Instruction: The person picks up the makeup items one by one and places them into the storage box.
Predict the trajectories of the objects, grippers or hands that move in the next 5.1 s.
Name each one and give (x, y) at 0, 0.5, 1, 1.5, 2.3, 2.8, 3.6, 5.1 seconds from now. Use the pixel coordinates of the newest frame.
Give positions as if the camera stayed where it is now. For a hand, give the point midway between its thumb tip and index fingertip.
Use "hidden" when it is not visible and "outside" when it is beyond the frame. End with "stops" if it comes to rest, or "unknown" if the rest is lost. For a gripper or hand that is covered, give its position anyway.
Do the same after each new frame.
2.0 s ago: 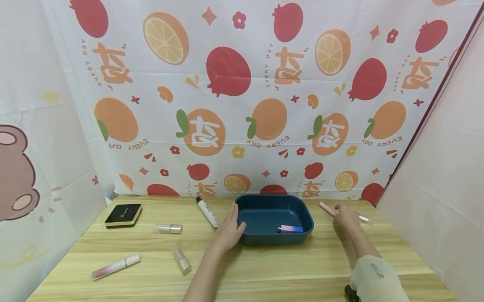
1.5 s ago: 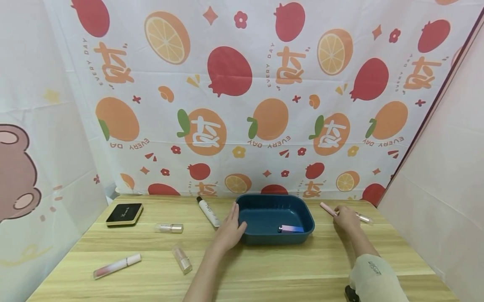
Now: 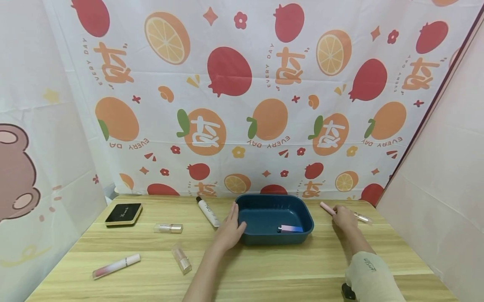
pale pink lip gloss tube: (329, 210) (329, 210) (329, 208) (327, 207) (324, 207) (322, 206) (321, 206) (318, 205)
right hand: (323, 216) (323, 216) (323, 215) (320, 213) (317, 211) (316, 210) (315, 211) (312, 209)

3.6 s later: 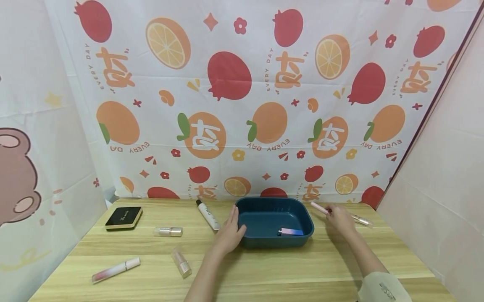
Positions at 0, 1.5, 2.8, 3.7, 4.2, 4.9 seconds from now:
pale pink lip gloss tube: (321, 209) (318, 208) (312, 203) (304, 204) (298, 204) (290, 208)
right hand: (315, 213) (312, 211) (306, 207) (297, 209) (292, 209) (284, 212)

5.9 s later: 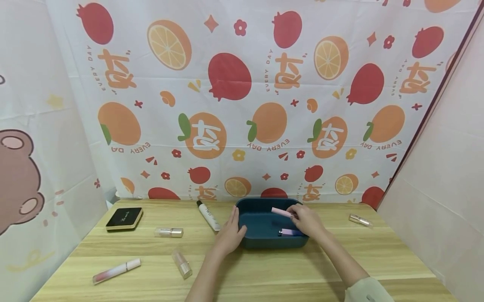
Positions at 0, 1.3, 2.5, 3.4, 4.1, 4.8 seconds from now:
pale pink lip gloss tube: (284, 213) (282, 218) (283, 224) stops
right hand: (277, 216) (275, 220) (276, 219) (279, 217) (283, 214) (288, 211)

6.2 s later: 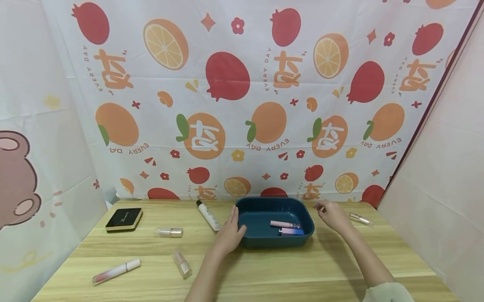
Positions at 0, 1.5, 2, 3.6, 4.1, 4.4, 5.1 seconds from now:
right hand: (305, 211) (324, 212) (332, 216) (354, 222) (356, 222) (356, 225) (354, 228)

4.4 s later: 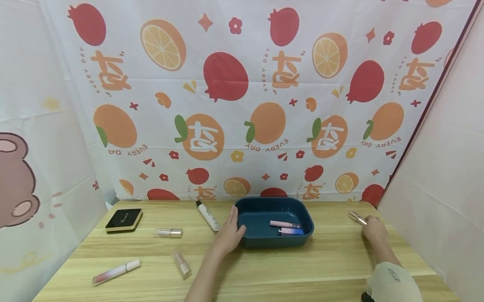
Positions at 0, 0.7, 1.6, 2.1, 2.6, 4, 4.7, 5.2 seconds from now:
shiny gold lipstick tube: (358, 219) (357, 219) (356, 219) (354, 219) (351, 219) (337, 210) (327, 206) (320, 203)

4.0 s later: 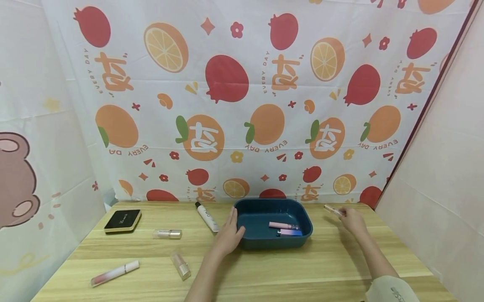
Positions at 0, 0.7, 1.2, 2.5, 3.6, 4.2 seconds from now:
shiny gold lipstick tube: (334, 211) (325, 206) (318, 204) (303, 203) (289, 207) (286, 207)
right hand: (329, 216) (320, 210) (313, 207) (297, 207) (282, 211) (279, 211)

